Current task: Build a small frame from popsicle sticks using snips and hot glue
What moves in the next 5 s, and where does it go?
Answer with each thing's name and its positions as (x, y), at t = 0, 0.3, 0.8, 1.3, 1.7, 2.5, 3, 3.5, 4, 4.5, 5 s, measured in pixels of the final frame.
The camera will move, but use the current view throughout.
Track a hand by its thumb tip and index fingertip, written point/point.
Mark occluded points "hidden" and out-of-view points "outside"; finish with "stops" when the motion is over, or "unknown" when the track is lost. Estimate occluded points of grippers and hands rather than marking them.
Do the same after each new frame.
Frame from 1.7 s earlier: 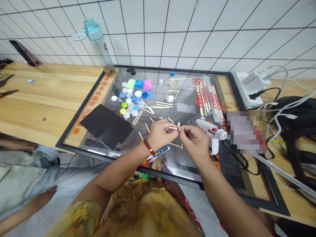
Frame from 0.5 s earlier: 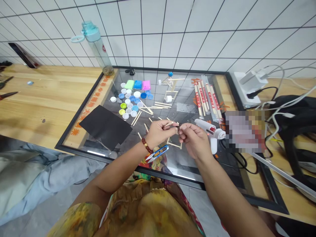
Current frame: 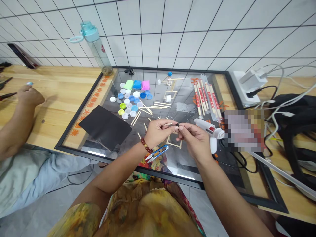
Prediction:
short wooden stick: (169, 124) (170, 126) (172, 129) (172, 129) (173, 131) (172, 129) (171, 127) (170, 128) (172, 125) (172, 131) (173, 126)
small black paper piece: (177, 124) (177, 126) (177, 128) (177, 127) (178, 128) (177, 129) (177, 129) (176, 130) (177, 127) (173, 122) (171, 121)
left hand: (182, 128)/(178, 125) (179, 128)/(178, 125) (175, 131)/(178, 126) (174, 130)/(178, 125) (175, 132)/(180, 128) (176, 129)/(178, 128) (175, 128)/(177, 129) (173, 130)/(174, 131) (177, 131)/(179, 124) (174, 123)/(173, 121) (171, 122)/(169, 119)
right hand: (179, 128)/(177, 126) (180, 128)/(178, 126) (178, 131)/(175, 130) (179, 128)/(178, 127) (179, 129)/(178, 129) (179, 131)/(176, 130) (179, 129)/(176, 129) (177, 131)/(174, 132) (179, 128)/(178, 130) (174, 130)/(176, 129) (171, 129)/(169, 129)

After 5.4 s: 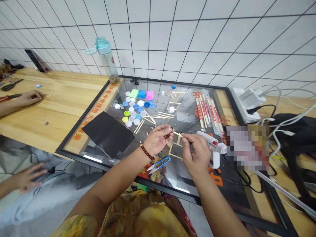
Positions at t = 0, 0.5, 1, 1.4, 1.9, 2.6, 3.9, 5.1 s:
short wooden stick: (177, 134) (179, 133) (180, 134) (179, 135) (180, 137) (180, 137) (187, 142) (195, 141)
small black paper piece: (172, 130) (174, 131) (175, 131) (177, 131) (178, 133) (177, 133) (180, 139) (179, 140)
left hand: (172, 129)/(170, 127) (175, 130)/(174, 129) (175, 131)/(174, 130) (176, 133)/(175, 129) (179, 136)/(177, 131) (179, 134)/(176, 132) (182, 140)/(181, 139) (181, 139)/(179, 139)

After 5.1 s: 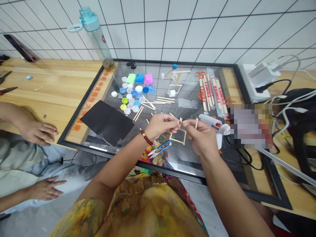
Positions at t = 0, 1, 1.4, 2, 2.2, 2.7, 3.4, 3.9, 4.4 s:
short wooden stick: (197, 124) (192, 124) (190, 124) (192, 123) (193, 122) (193, 122) (191, 122) stops
left hand: (183, 123)/(179, 123) (180, 123)/(179, 124) (182, 125)/(179, 125) (183, 128)/(180, 128) (183, 124)/(179, 125) (181, 126)/(179, 126) (180, 127)/(179, 127) (182, 128)/(180, 129) (186, 129)/(181, 130)
right hand: (183, 123)/(183, 124) (181, 124)/(181, 125) (181, 125)/(181, 128) (181, 129)/(183, 129) (182, 125)/(183, 127) (183, 124)/(184, 127) (180, 125)/(182, 127) (179, 128)/(183, 130) (180, 128)/(182, 132)

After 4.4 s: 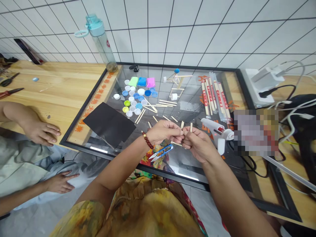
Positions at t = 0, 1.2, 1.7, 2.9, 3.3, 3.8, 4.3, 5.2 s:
short wooden stick: (191, 128) (188, 127) (188, 132) (179, 118) (183, 122) (183, 121) (183, 123) (183, 120)
small black paper piece: (183, 133) (179, 127) (170, 122) hidden hidden hidden hidden hidden
white hot glue gun: (217, 130) (217, 130) (217, 130) (214, 133) (213, 137) stops
left hand: (188, 133)/(182, 134) (178, 124)/(177, 127) (172, 120)/(174, 118) (182, 123)/(179, 122) (185, 126)/(182, 125) (185, 125)/(183, 125) (186, 126)/(184, 126) (184, 125)/(179, 122)
right hand: (181, 132)/(184, 136) (182, 126)/(182, 130) (191, 136)/(190, 134) (198, 134)/(198, 135) (195, 137)/(200, 142) (193, 135)/(197, 134) (194, 134)/(201, 139) (194, 136)/(198, 135)

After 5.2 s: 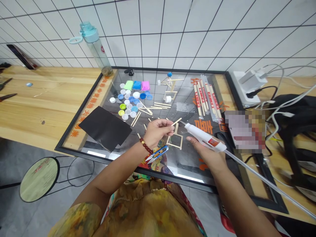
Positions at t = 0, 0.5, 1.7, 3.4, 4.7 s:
short wooden stick: (176, 122) (176, 123) (177, 121) (168, 116) (151, 104)
white hot glue gun: (205, 138) (206, 139) (207, 138) (203, 128) (205, 128)
left hand: (178, 127)/(173, 124) (178, 128)/(171, 125) (177, 125)/(174, 125) (170, 119)/(168, 120) (152, 108)/(152, 110)
right hand: (188, 137)/(192, 136) (188, 137)/(192, 137) (189, 137)/(194, 135) (191, 132)/(198, 131) (162, 133)/(166, 133)

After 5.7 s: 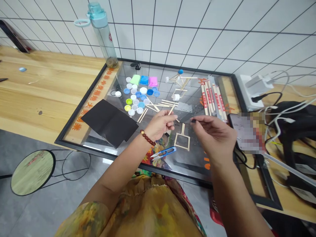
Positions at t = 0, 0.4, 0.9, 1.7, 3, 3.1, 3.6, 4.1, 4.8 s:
short wooden stick: (171, 111) (174, 114) (180, 118) (182, 115) (182, 120) stops
small black paper piece: (193, 121) (183, 120) (187, 121) (191, 119) (187, 120) stops
left hand: (181, 114)/(173, 115) (190, 121)/(181, 122) (188, 124)/(183, 124) (183, 114)/(180, 118) (183, 123)/(181, 120) (185, 124)/(182, 120) (186, 128)/(185, 121) stops
right hand: (192, 121)/(191, 118) (187, 124)/(182, 120) (192, 120)/(188, 122) (194, 119)/(192, 120) (189, 122)/(190, 122) stops

